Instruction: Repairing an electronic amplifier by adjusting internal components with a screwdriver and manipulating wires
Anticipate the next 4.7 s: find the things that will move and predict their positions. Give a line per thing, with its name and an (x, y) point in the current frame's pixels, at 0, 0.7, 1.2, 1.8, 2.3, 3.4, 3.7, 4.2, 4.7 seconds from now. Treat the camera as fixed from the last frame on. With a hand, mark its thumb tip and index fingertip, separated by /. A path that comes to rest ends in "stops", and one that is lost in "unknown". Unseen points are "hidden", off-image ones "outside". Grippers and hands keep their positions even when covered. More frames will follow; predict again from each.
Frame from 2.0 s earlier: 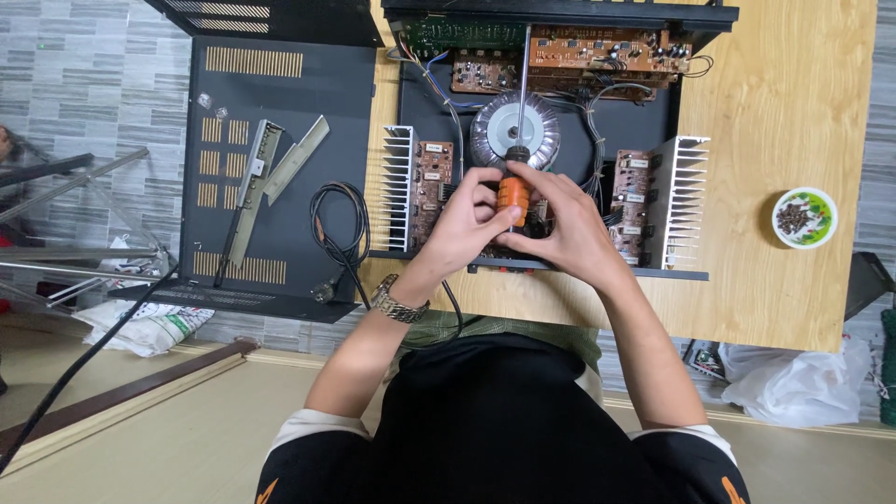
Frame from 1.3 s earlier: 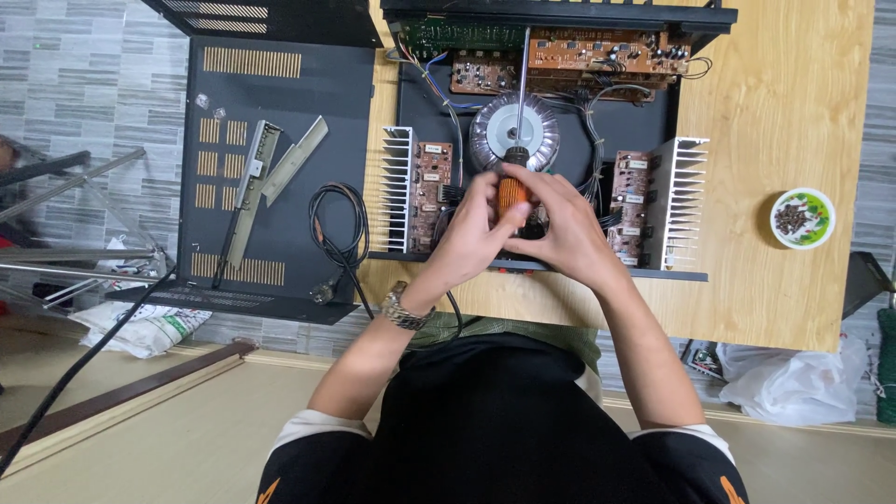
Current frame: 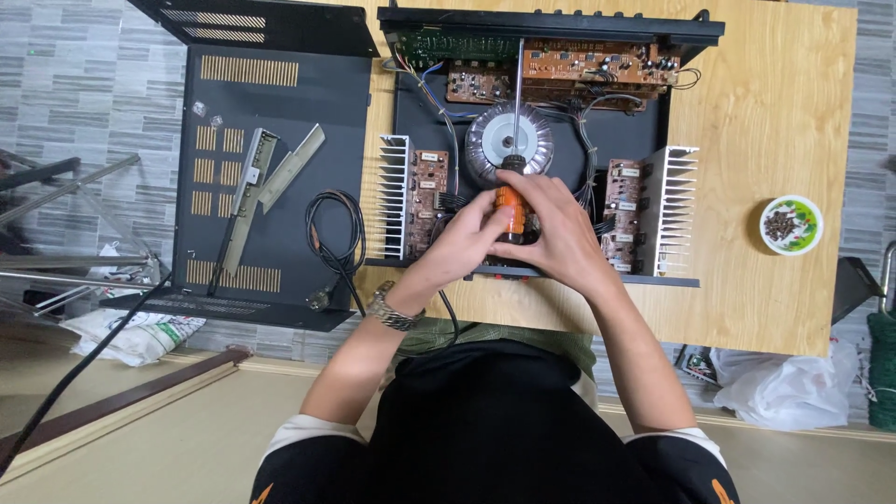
left hand: (512, 211)/(509, 191) (510, 224)/(496, 187) (510, 223)/(492, 187) (518, 223)/(493, 187) (522, 224)/(493, 183) (528, 227)/(496, 185) (503, 210)/(502, 185) (512, 216)/(504, 189) (515, 217)/(499, 187)

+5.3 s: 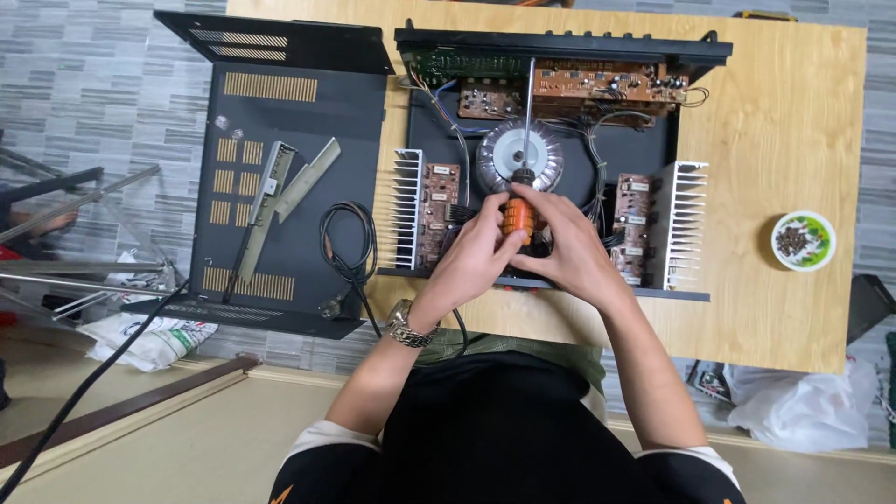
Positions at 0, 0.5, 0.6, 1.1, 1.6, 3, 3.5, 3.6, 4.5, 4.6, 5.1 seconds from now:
left hand: (522, 235)/(508, 196) (504, 171)/(501, 157) (510, 149)/(505, 139) (533, 91)/(512, 116) (537, 94)/(528, 103) (538, 99)/(530, 92) (540, 97)/(530, 87) (541, 97)/(533, 93) (542, 98)/(507, 118) (543, 97)/(505, 117) (542, 96)/(527, 122)
right hand: (505, 263)/(512, 186) (513, 264)/(518, 188) (506, 272)/(513, 197) (531, 261)/(527, 193) (536, 253)/(529, 184) (536, 250)/(528, 181) (533, 251)/(531, 180) (533, 250)/(527, 181) (543, 245)/(517, 209) (583, 248)/(530, 211) (529, 227)/(564, 225)

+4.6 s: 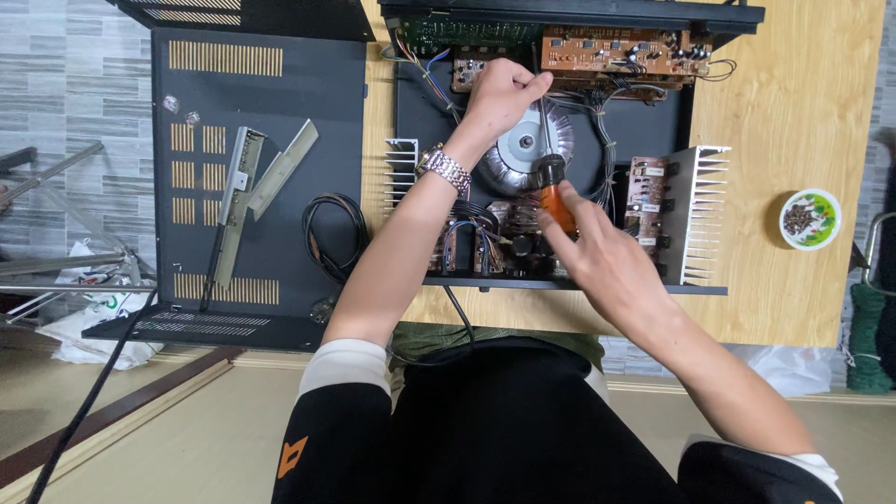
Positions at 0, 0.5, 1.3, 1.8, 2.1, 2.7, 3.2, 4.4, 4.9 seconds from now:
orange-handled screwdriver: (549, 164) (548, 163) (553, 162) (558, 162) (557, 163) (554, 163) (549, 161) (582, 243) (477, 217)
left hand: (551, 71)/(510, 96) (550, 70)/(534, 101) (553, 68)/(513, 96) (552, 69)/(522, 101) (551, 69)/(516, 98) (548, 67)/(515, 95) (548, 68)/(517, 99) (463, 251)/(455, 231) (354, 226)/(349, 218)
right hand: (603, 248)/(547, 212) (541, 224)/(581, 223) (548, 224)/(581, 226) (552, 219)/(588, 212) (556, 217)/(582, 215) (562, 208)/(569, 226) (557, 206)/(539, 222) (652, 279)/(674, 241) (538, 246)/(544, 214)

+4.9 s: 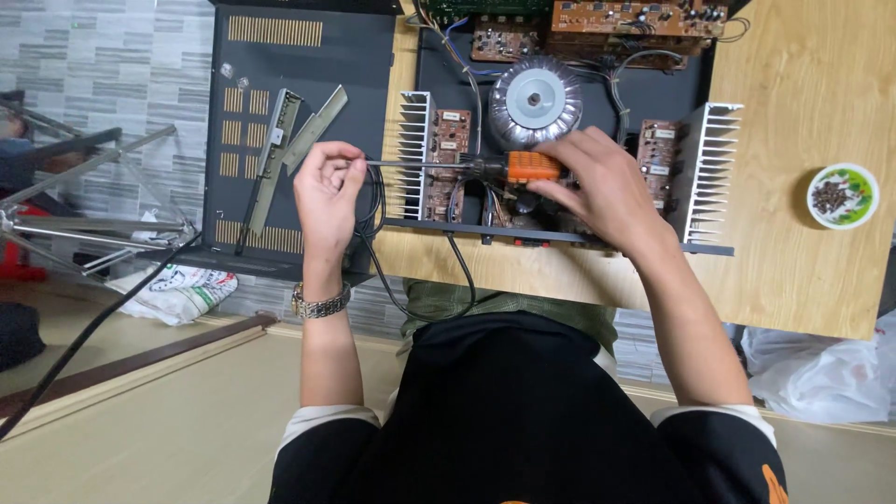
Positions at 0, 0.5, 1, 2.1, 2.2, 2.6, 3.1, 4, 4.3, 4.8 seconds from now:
orange-handled screwdriver: (480, 167) (427, 136) (425, 135) (407, 128) stops
left hand: (362, 159)/(358, 149) (355, 205)/(355, 199) (373, 216)/(377, 208) (375, 179)/(367, 155) (427, 165)/(428, 144) (610, 37)/(609, 22) (604, 20)/(614, 13) (612, 21)/(619, 14) stops
right hand: (529, 183)/(536, 153) (464, 117)/(450, 82) (457, 106)/(431, 72) (496, 71)/(491, 32) (562, 36)/(566, 32) (649, 35)/(662, 9) (640, 21)/(644, 9) (638, 7)/(643, 10) (644, 3)/(645, 11) (655, 22)/(668, 4)

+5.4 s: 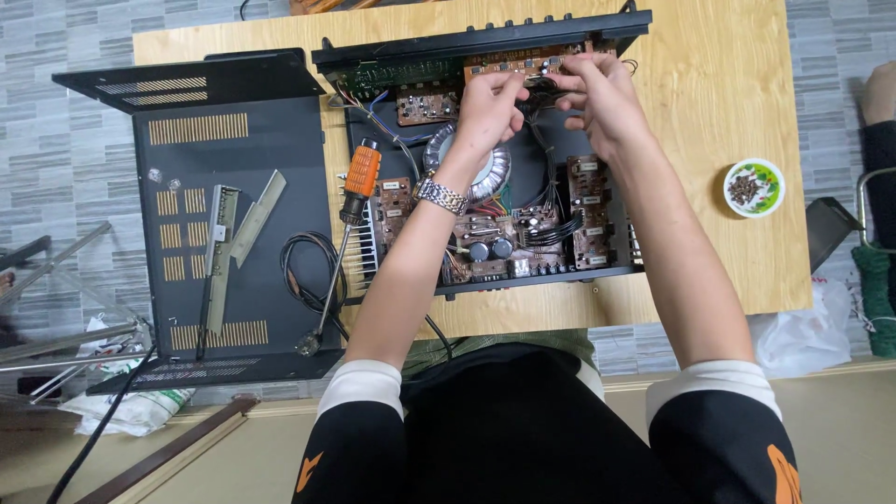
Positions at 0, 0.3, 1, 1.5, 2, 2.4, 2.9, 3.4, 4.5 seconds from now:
left hand: (522, 75)/(531, 87) (524, 74)/(534, 82) (515, 84)/(528, 81) (519, 90)/(530, 82) (518, 90)/(529, 83) (515, 92)/(528, 80) (515, 95)/(526, 79) (514, 100)/(527, 79) (517, 90)/(524, 90)

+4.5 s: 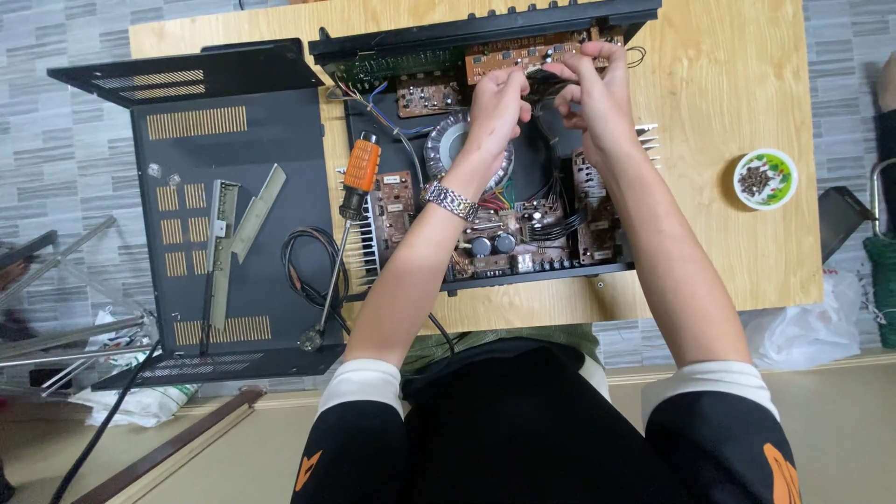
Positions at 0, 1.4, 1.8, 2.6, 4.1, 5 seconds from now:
left hand: (520, 76)/(527, 76) (538, 94)/(546, 88) (513, 97)/(515, 91) (519, 85)/(517, 79) (516, 93)/(514, 76) (514, 99)/(514, 76)
right hand: (567, 56)/(585, 50) (665, 41)/(665, 41) (559, 97)/(560, 87) (557, 76)/(574, 91) (552, 77)/(555, 81) (557, 74)/(561, 80)

